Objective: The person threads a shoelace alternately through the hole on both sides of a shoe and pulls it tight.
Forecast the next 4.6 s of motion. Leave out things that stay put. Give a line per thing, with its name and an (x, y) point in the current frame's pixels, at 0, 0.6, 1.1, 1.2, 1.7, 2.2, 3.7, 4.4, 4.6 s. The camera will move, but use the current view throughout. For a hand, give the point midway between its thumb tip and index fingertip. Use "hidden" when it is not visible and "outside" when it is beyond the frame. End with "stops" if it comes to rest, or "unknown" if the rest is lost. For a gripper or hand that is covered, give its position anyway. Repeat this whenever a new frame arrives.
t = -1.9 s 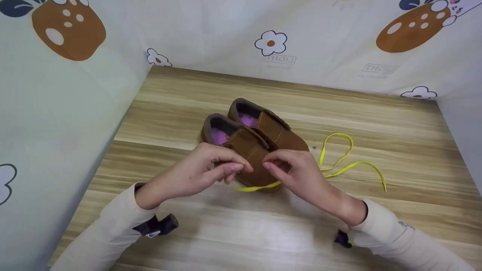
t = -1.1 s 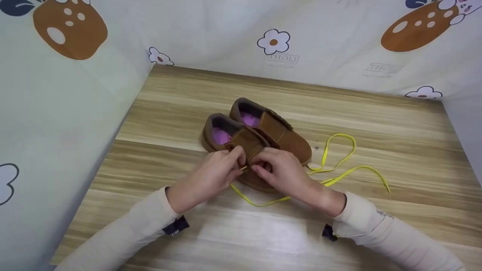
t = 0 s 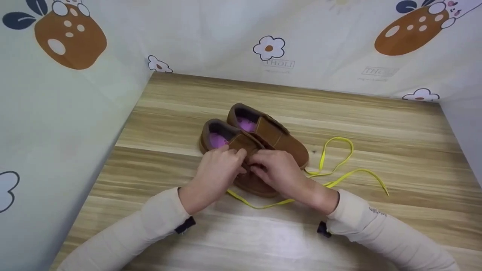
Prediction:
yellow shoelace: (286, 202) (289, 200) (292, 201) (293, 201) (297, 200) (294, 198) (295, 197) (294, 197) (288, 199)
brown shoe with purple insole: (241, 153) (245, 158) (247, 159) (247, 159) (245, 154) (250, 164) stops
left hand: (241, 168) (246, 166) (257, 162) (260, 165) (268, 175) (251, 165) (257, 157) (261, 154) (262, 153)
right hand: (246, 168) (259, 155) (264, 154) (265, 155) (263, 151) (267, 160) (263, 158) (268, 155) (282, 142)

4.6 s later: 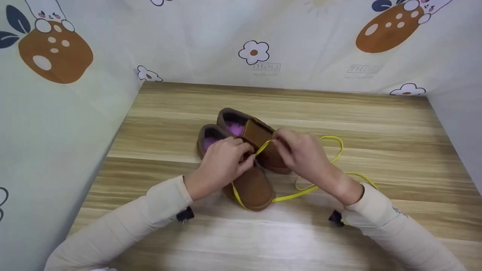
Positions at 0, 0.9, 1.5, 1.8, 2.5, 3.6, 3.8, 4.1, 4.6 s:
yellow shoelace: (277, 199) (247, 208) (244, 167) (245, 166) (249, 162) (245, 166) (244, 165) (257, 155) (241, 170)
left hand: (250, 156) (270, 149) (252, 205) (253, 203) (252, 202) (243, 212) (247, 209) (250, 178) (242, 162)
right hand: (268, 144) (258, 159) (258, 155) (259, 156) (281, 130) (285, 122) (273, 124) (260, 148) (248, 153)

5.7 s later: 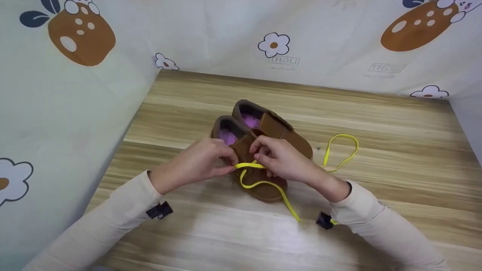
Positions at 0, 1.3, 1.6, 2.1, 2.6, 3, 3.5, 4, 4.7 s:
yellow shoelace: (250, 167) (250, 174) (248, 176) (252, 170) (254, 163) (254, 162) (254, 162) (253, 163) (259, 158)
left hand: (232, 170) (237, 165) (241, 156) (246, 159) (258, 126) (243, 98) (243, 96) (226, 144) (270, 187)
right hand: (250, 158) (246, 164) (250, 161) (266, 148) (270, 151) (270, 159) (271, 166) stops

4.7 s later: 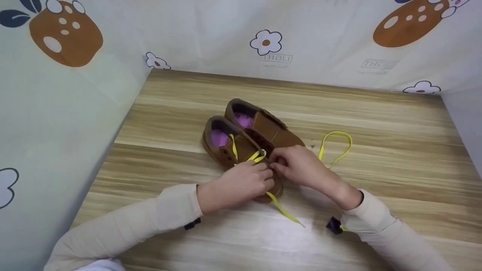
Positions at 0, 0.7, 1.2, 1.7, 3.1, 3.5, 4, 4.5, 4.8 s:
left hand: (265, 187) (266, 131) (248, 149) (248, 147) (239, 122) (226, 132) (242, 134) (230, 153) (238, 149)
right hand: (268, 167) (267, 147) (264, 140) (259, 144) (255, 150) (259, 160) (248, 144) (243, 143) (247, 140)

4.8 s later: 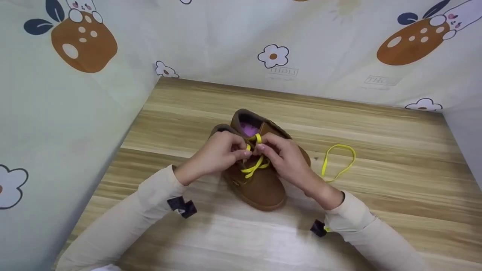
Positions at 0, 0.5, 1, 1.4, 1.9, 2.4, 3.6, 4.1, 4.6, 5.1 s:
yellow shoelace: (255, 165) (254, 169) (252, 168) (251, 166) (242, 154) (243, 161) (242, 152) (236, 147) (244, 158) (240, 152)
left hand: (244, 158) (240, 168) (243, 152) (245, 152) (234, 146) (241, 151) (237, 156) (221, 147) (235, 154) (216, 145)
right hand: (253, 150) (253, 153) (247, 154) (245, 157) (243, 163) (239, 160) (240, 176) (241, 174) (251, 159) (255, 163)

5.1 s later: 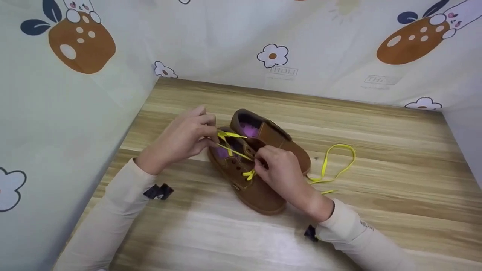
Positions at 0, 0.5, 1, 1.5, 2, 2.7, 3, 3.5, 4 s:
yellow shoelace: (240, 153) (236, 148) (238, 148) (242, 160) (239, 169) (242, 168) (241, 172) (242, 175) (240, 176)
left hand: (216, 145) (214, 138) (210, 109) (220, 148) (220, 182) (238, 167) (237, 167) (238, 170) (238, 165)
right hand: (255, 163) (254, 163) (258, 156) (250, 160) (249, 159) (241, 165) (241, 165) (241, 166) (245, 166)

